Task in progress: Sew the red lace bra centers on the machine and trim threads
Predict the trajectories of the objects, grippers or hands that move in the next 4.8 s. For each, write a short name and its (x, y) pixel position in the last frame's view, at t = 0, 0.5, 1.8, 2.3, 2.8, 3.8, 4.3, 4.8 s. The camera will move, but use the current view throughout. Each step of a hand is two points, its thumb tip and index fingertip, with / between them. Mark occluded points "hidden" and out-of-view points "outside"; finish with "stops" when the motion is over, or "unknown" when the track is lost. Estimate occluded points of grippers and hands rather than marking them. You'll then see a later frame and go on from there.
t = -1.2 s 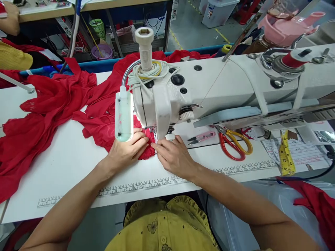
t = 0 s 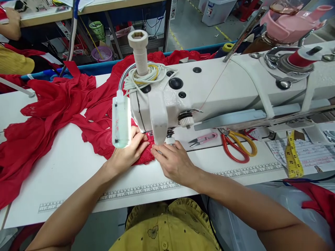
red lace bra: (148, 146) (147, 152) (148, 154) (149, 149) (149, 147) (148, 148) (144, 150) (145, 146)
left hand: (147, 141)/(143, 141) (146, 143)/(146, 143) (145, 145)/(149, 144) (144, 147)/(152, 142) (144, 147)/(150, 141) (143, 144)/(149, 139) (143, 141)/(145, 142) (143, 139)/(146, 139)
right hand: (162, 155)/(152, 152) (164, 155)/(154, 153) (166, 155)/(155, 154) (165, 155)/(153, 152) (166, 154)/(152, 149) (166, 153)/(154, 149) (166, 152)/(158, 153) (167, 138)/(163, 141)

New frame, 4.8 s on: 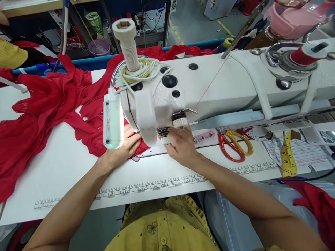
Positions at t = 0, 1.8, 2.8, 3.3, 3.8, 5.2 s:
red lace bra: (141, 145) (150, 218) (149, 163) (150, 161) (147, 165) (150, 157)
left hand: (139, 138)/(143, 137) (67, 223)/(42, 217) (164, 203)/(157, 178) (163, 202)/(158, 176) (141, 188)/(150, 176) (145, 174)/(139, 151)
right hand: (163, 137)/(159, 140) (242, 199)/(243, 204) (161, 183)/(154, 173) (161, 179)/(155, 167) (159, 174)/(148, 163) (156, 178)/(151, 150)

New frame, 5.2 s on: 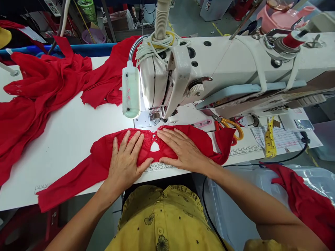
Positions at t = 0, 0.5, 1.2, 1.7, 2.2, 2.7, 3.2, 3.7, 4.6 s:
right hand: (160, 160)/(156, 134) (160, 160)/(156, 133) (160, 147)/(164, 151) (158, 146)/(164, 148) (169, 147)/(160, 146) (162, 145)/(160, 145) (158, 153)/(155, 135) (159, 154)/(157, 134) (161, 154)/(156, 141)

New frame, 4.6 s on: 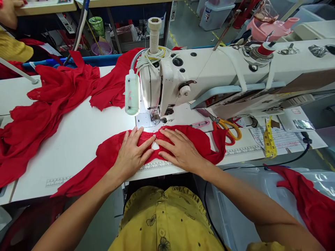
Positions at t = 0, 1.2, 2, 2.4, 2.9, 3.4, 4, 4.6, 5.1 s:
left hand: (151, 149)/(154, 137) (146, 141)/(148, 129) (148, 137)/(152, 137) (150, 148)/(152, 136) (150, 147)/(152, 136) (150, 148)/(151, 136) (150, 148)/(151, 136) (150, 148)/(152, 137) (149, 147)/(153, 140)
right hand: (161, 152)/(156, 140) (170, 136)/(162, 131) (161, 142)/(155, 137) (159, 151)/(157, 134) stops

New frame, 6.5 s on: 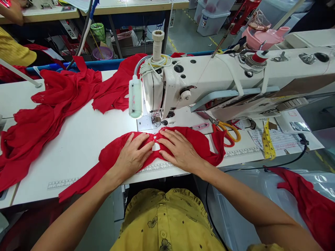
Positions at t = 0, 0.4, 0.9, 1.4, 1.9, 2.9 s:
red lace bra: (155, 141) (155, 141) (155, 141) (156, 141) (156, 141) (184, 142)
right hand: (161, 151)/(158, 141) (161, 151)/(159, 140) (161, 152)/(159, 139) (160, 150)/(157, 139) (160, 152)/(158, 135) (190, 193)/(190, 193)

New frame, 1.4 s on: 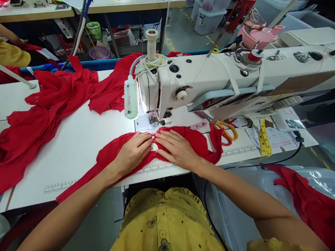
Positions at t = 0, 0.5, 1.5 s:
red lace bra: (154, 141) (154, 141) (182, 141)
right hand: (158, 150)/(154, 139) (158, 152)/(156, 135) (189, 192)/(188, 192)

